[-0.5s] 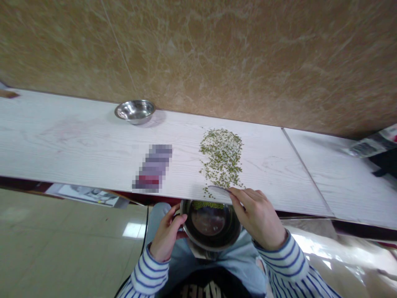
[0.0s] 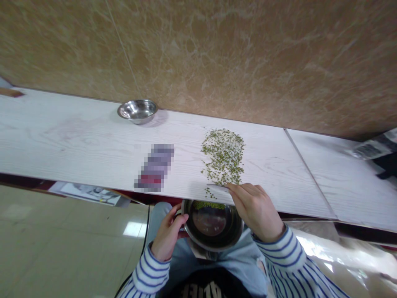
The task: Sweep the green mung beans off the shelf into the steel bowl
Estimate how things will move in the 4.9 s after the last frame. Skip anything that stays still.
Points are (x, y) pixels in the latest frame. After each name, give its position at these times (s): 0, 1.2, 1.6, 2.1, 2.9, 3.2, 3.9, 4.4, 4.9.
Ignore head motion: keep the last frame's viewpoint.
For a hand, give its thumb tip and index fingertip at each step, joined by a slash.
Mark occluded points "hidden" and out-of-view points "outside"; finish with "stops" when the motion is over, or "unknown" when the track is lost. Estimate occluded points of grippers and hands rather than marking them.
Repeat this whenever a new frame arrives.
thin flat scraper: (219, 189) (219, 192) (216, 190) (219, 192) (218, 193) (218, 193) (214, 197) (213, 202) (216, 191)
right hand: (231, 192)/(225, 188) (233, 196)/(226, 193) (228, 193)/(222, 189) (235, 194)/(226, 191) (235, 195)/(226, 193) (234, 195)/(226, 193) (227, 199)/(220, 196) (227, 205)/(220, 203) (227, 195)/(223, 191)

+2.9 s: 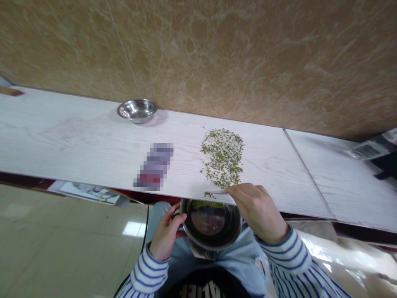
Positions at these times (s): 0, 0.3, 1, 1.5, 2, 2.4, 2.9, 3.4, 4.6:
large steel bowl: (210, 222) (210, 221) (210, 222) (209, 223) (210, 223) (213, 225) (219, 228) (215, 225) (211, 222)
thin flat scraper: (216, 192) (217, 192) (213, 196) (212, 202) (215, 191) (227, 178) (229, 179) (248, 170) (240, 143)
left hand: (187, 213)/(185, 204) (186, 213)/(185, 205) (186, 214)/(184, 205) (186, 216)/(184, 207) (186, 215)/(184, 205) (189, 214)/(187, 205) (193, 220)/(191, 209) (192, 216)/(189, 206) (186, 210)/(182, 202)
right hand: (233, 194)/(225, 193) (233, 195)/(225, 193) (226, 198)/(219, 195) (226, 205)/(219, 202) (226, 194)/(222, 191) (239, 181)/(234, 178) (241, 182)/(236, 179) (259, 177)/(254, 172) (249, 147)/(245, 146)

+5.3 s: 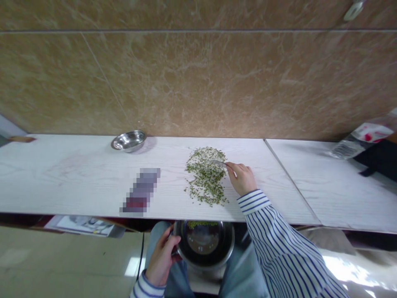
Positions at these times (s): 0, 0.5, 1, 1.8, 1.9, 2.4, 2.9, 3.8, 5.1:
large steel bowl: (204, 241) (208, 238) (207, 241) (198, 241) (197, 240) (196, 243) (198, 242) stops
thin flat scraper: (218, 164) (215, 167) (216, 170) (191, 162) (191, 163) (195, 174) (200, 174) (211, 169) (208, 144)
right hand: (228, 168)/(225, 164) (224, 169)/(219, 167) (224, 172)/(219, 170) (198, 161)/(197, 162) (198, 162)/(196, 163) (206, 172)/(201, 174) (208, 177)/(205, 177) (219, 172)/(216, 170) (214, 144)/(212, 143)

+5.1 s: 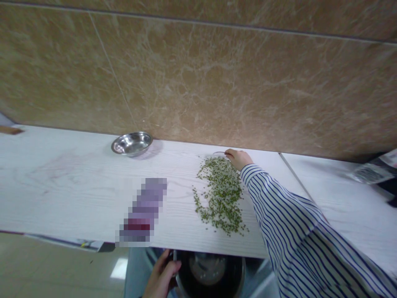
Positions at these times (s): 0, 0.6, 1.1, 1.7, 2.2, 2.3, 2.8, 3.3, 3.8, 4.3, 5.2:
thin flat scraper: (220, 154) (219, 161) (219, 169) (215, 150) (208, 157) (209, 160) (208, 163) (198, 154) (201, 171) (205, 183) (223, 167)
right hand: (227, 155)/(224, 154) (228, 161)/(224, 161) (228, 170)/(224, 169) (223, 151)/(219, 150) (216, 155)/(213, 156) (217, 159)/(214, 159) (217, 162)/(214, 162) (205, 153)/(203, 153) (208, 167)/(204, 168) (214, 178)/(209, 179) (233, 167)/(229, 165)

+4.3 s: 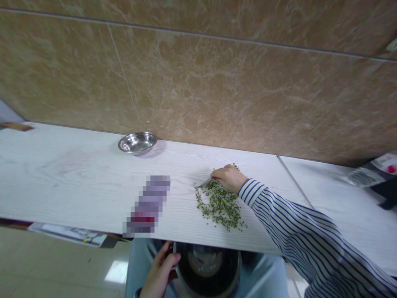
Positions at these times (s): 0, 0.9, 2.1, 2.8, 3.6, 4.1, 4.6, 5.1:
large steel bowl: (207, 266) (209, 267) hidden (218, 272) (219, 272) (220, 274) stops
thin flat scraper: (207, 181) (223, 167) (232, 172) (249, 171) (253, 174) (247, 183) (263, 183) (261, 185)
right hand: (215, 177)/(210, 178) (233, 167)/(230, 165) (241, 174)/(237, 172) (258, 177)/(254, 173) (262, 180)/(259, 175) (257, 188)/(252, 184) (274, 191)/(270, 185) (272, 194)/(267, 188)

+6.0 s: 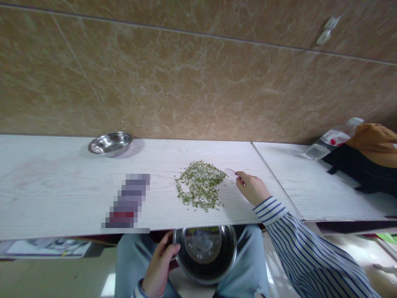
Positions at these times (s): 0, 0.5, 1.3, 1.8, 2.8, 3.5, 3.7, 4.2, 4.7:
large steel bowl: (205, 250) (206, 251) (207, 251) (207, 251) (211, 251) (212, 252) stops
thin flat scraper: (230, 173) (228, 176) (233, 170) (228, 174) (234, 185) (232, 194) (228, 198) (225, 198) (228, 203)
left hand: (179, 241)/(178, 231) (179, 242)/(178, 231) (180, 243)/(178, 231) (180, 243)/(178, 231) (185, 243)/(184, 231) (185, 244)/(184, 232) stops
right hand: (239, 179)/(234, 175) (238, 183)/(232, 178) (242, 176)/(238, 172) (238, 179)/(233, 175) (244, 190)/(238, 186) (243, 198)/(236, 193) (240, 202)/(233, 197) (236, 202)/(229, 197) (242, 206)/(235, 201)

